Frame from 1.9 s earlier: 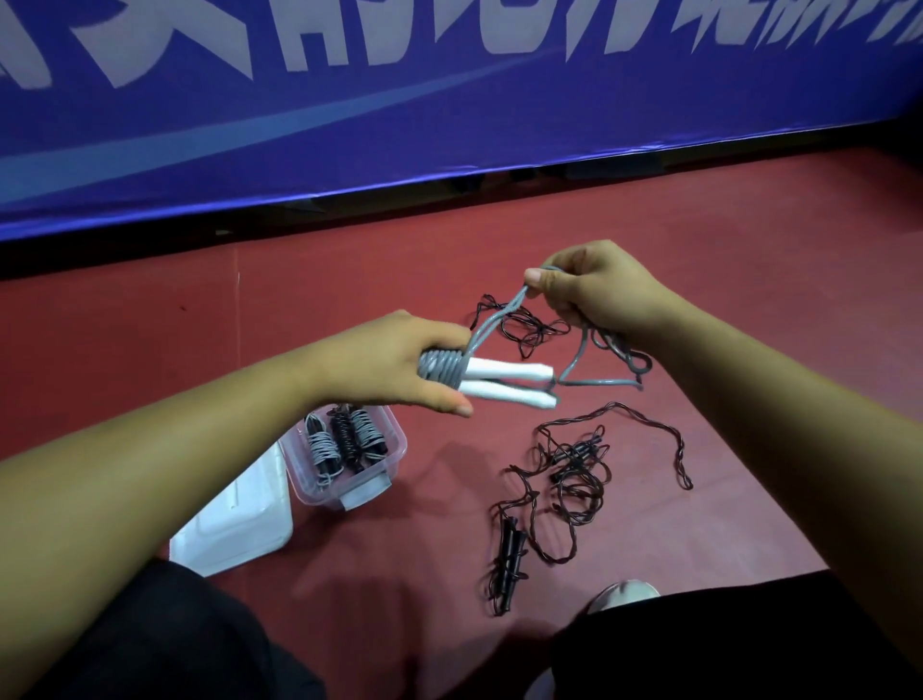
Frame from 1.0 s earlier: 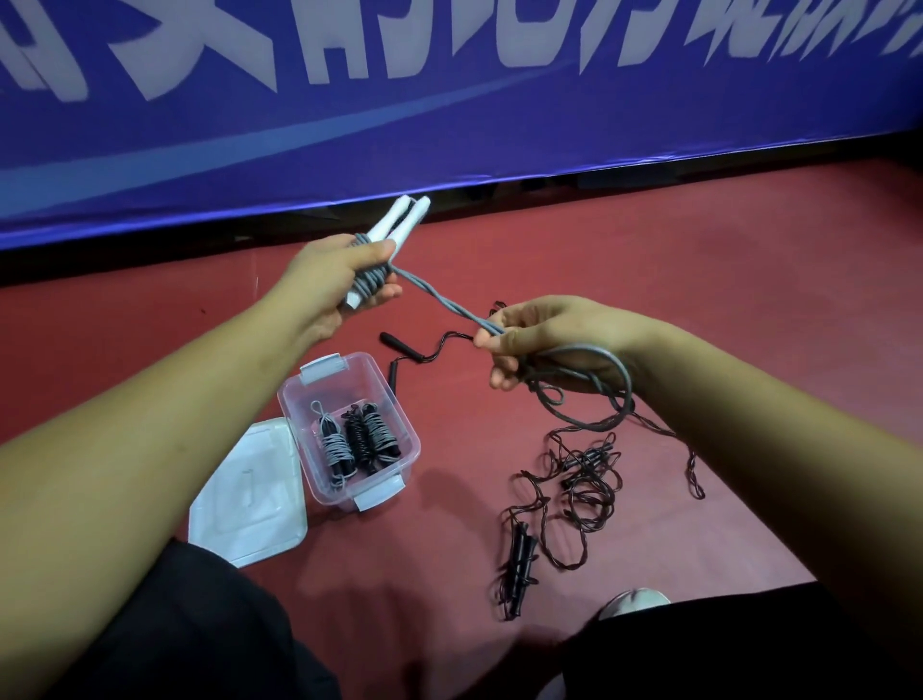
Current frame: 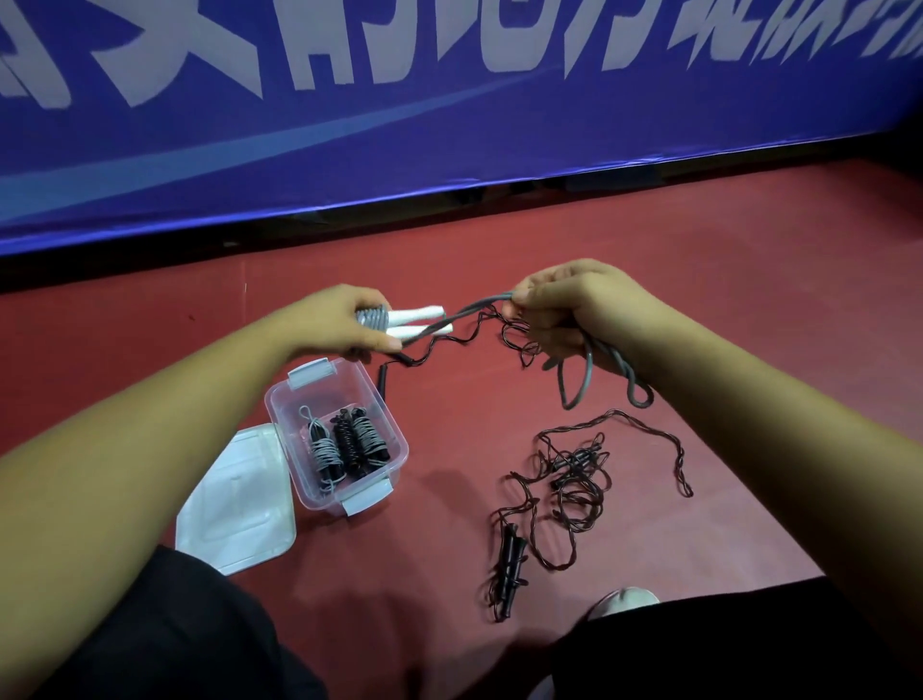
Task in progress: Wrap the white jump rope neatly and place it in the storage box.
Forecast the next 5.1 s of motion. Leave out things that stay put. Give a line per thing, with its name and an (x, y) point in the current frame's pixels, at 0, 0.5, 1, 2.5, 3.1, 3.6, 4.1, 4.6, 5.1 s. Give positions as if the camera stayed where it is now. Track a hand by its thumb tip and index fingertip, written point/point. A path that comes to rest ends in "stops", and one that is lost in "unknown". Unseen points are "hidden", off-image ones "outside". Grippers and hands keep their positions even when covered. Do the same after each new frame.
white-handled jump rope with gray cord: (387, 322) (459, 385) (427, 246) (345, 265) (406, 282) (395, 308) (471, 360) (418, 268) (361, 260)
left hand: (397, 350)/(389, 332) (466, 415)/(438, 390) (437, 243)/(443, 211) (359, 257)/(360, 254) (426, 292)/(421, 278) (412, 339)/(399, 309) (495, 384)/(458, 372) (434, 253)/(430, 209) (373, 237)/(366, 239)
right hand: (518, 303)/(505, 319) (537, 253)/(532, 276) (500, 313)/(510, 339) (515, 332)/(518, 342) (467, 332)/(455, 346) (458, 331)/(461, 350) (499, 279)/(505, 292) (498, 311)/(487, 333) (463, 332)/(458, 348)

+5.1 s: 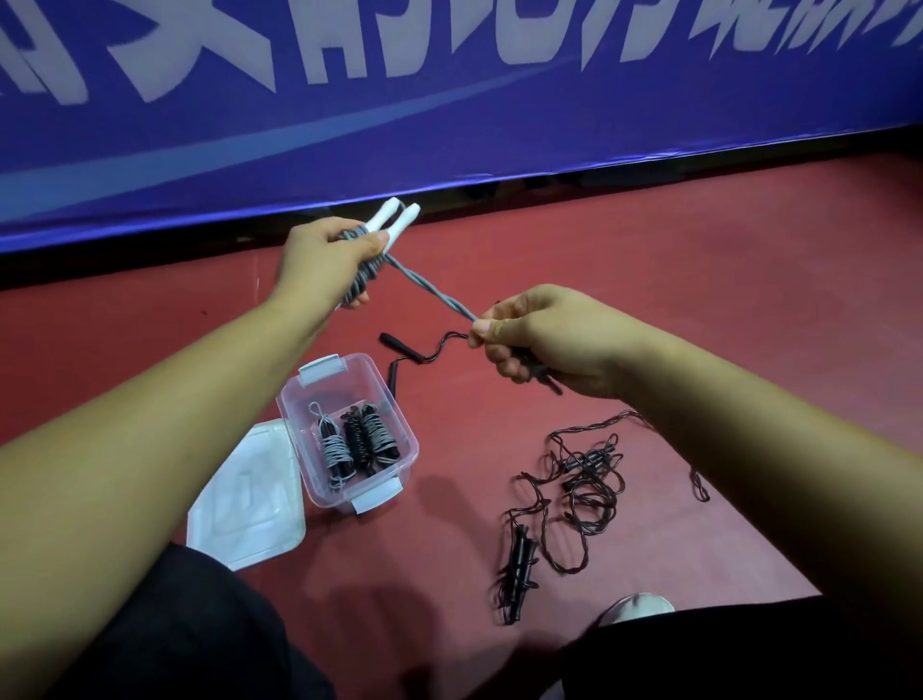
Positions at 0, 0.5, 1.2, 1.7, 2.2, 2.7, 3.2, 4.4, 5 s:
white-handled jump rope with gray cord: (372, 255) (332, 258) (474, 408) (475, 338) (389, 276) (431, 326) (485, 367) (463, 356) (464, 351)
left hand: (385, 232)/(378, 234) (361, 267)/(341, 252) (493, 431)/(462, 409) (494, 349)/(490, 346) (399, 255)/(408, 250) (440, 350)/(430, 321) (515, 384)/(481, 370) (488, 386)/(480, 366) (504, 391)/(472, 357)
right hand: (477, 331)/(472, 347) (507, 331)/(494, 344) (565, 232)/(552, 242) (601, 305)/(596, 296) (527, 328)/(514, 349) (481, 346)/(494, 370) (537, 265)/(544, 301) (525, 342)/(520, 354) (505, 304)/(521, 345)

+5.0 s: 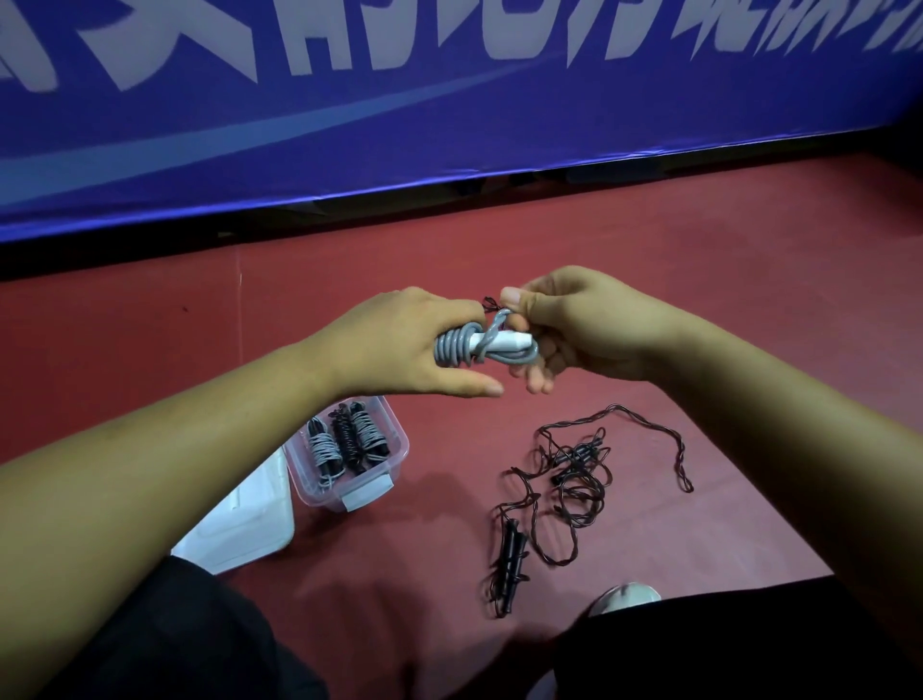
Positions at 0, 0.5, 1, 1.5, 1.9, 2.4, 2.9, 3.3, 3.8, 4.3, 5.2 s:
white-handled jump rope with gray cord: (459, 345) (452, 326) (446, 333) (454, 342) (458, 351) (451, 345) (440, 343) (443, 339) (446, 354) (436, 351) (436, 365)
left hand: (500, 385)/(467, 351) (504, 347)/(489, 338) (473, 279)/(477, 292) (483, 275)/(492, 294) (490, 284)/(503, 270) (475, 269)/(488, 262) (467, 273)/(455, 285) (473, 271)/(461, 277) (481, 290)/(473, 287) (483, 280)/(492, 269) (493, 299)/(481, 302)
right hand: (499, 298)/(515, 339) (509, 270)/(532, 308) (503, 262)/(510, 318) (513, 257)/(526, 289) (523, 246)/(521, 253) (521, 241)/(518, 233) (512, 263)/(504, 258) (508, 248)/(502, 247) (510, 243)/(494, 250) (511, 255)/(496, 259) (528, 265)/(511, 275)

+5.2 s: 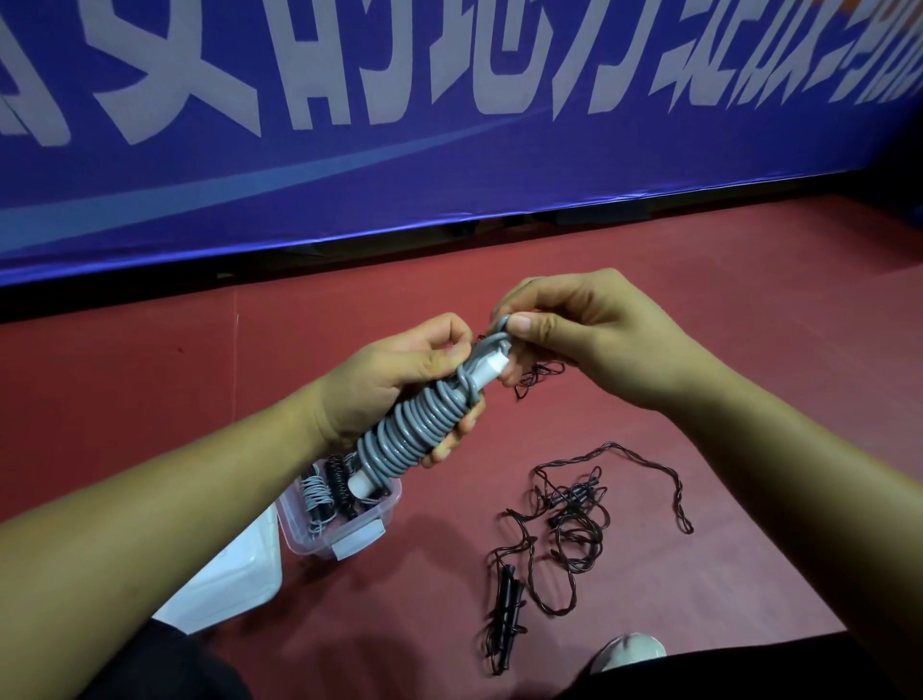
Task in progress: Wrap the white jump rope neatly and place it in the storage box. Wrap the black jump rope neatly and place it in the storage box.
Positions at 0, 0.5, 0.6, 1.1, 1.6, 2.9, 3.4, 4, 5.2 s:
white-handled jump rope with gray cord: (424, 419) (425, 423) (425, 419) (419, 405) (408, 409) (305, 432) (318, 462) (322, 471) (322, 471)
black jump rope: (513, 572) (513, 572) (513, 572) (513, 572) (513, 572) (513, 572) (513, 572) (513, 572) (514, 542)
left hand: (477, 356)/(468, 355) (475, 343)/(486, 365) (476, 339)/(485, 367) (466, 326)/(479, 350) (446, 328)/(442, 354) (299, 475)/(309, 412) (295, 477)/(309, 458) (318, 421)/(309, 415) (506, 519)/(513, 517)
right hand: (512, 320)/(496, 330) (508, 340)/(477, 344) (503, 337)/(480, 344) (485, 314)/(470, 318) (493, 310)/(485, 322) (297, 404)/(324, 397) (319, 440)/(325, 436) (385, 408)/(388, 394) (529, 515)/(529, 518)

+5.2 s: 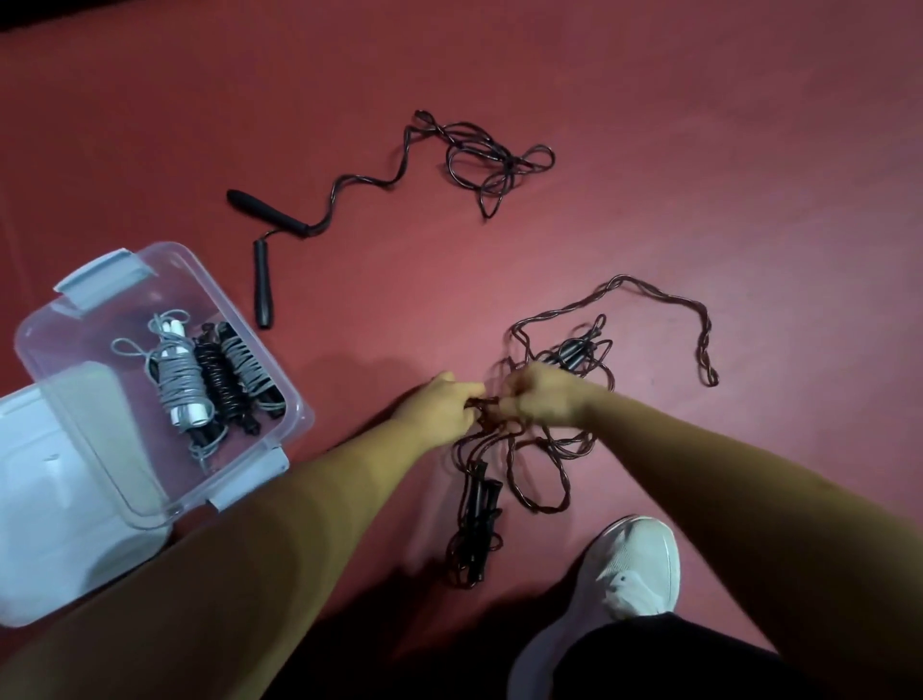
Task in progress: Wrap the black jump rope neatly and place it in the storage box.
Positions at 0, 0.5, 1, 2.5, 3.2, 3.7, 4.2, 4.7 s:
black jump rope: (486, 440) (481, 347) hidden hidden hidden (551, 470) hidden hidden
left hand: (474, 412)/(484, 403) (434, 305)/(427, 314) unknown
right hand: (507, 411)/(508, 420) (519, 281)/(525, 291) (592, 211)/(586, 284) (468, 342)/(501, 250) unknown

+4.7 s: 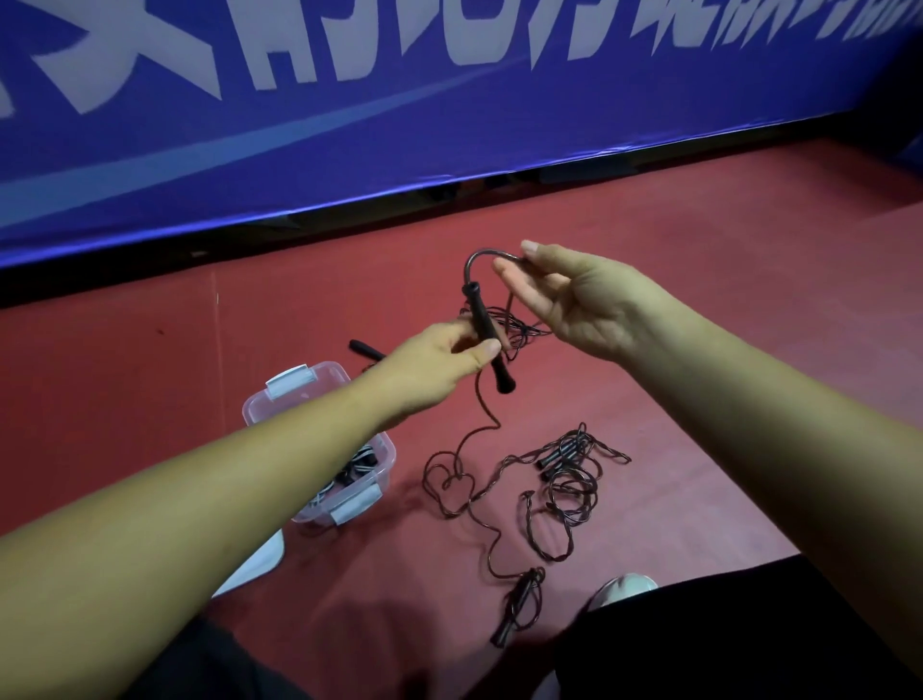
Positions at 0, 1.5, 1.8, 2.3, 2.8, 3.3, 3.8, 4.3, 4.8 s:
black jump rope: (483, 397) (512, 373) (518, 345) (487, 328) (483, 323) (474, 324) (481, 312) (485, 372) (473, 388)
left hand: (496, 344)/(509, 346) (441, 281)/(437, 277) (371, 272)/(366, 262) (464, 314)/(467, 320) (372, 277)/(369, 281) (453, 306)/(463, 309) (403, 271)/(399, 281) (431, 299)/(435, 298) (452, 288)/(441, 311)
right hand: (520, 252)/(521, 257) (482, 314)/(499, 329) (540, 336)/(541, 351) (477, 300)/(493, 323) (545, 345)/(541, 362) (479, 313)/(483, 336) (542, 339)/(566, 364) (482, 346)/(499, 370) (495, 350)/(529, 363)

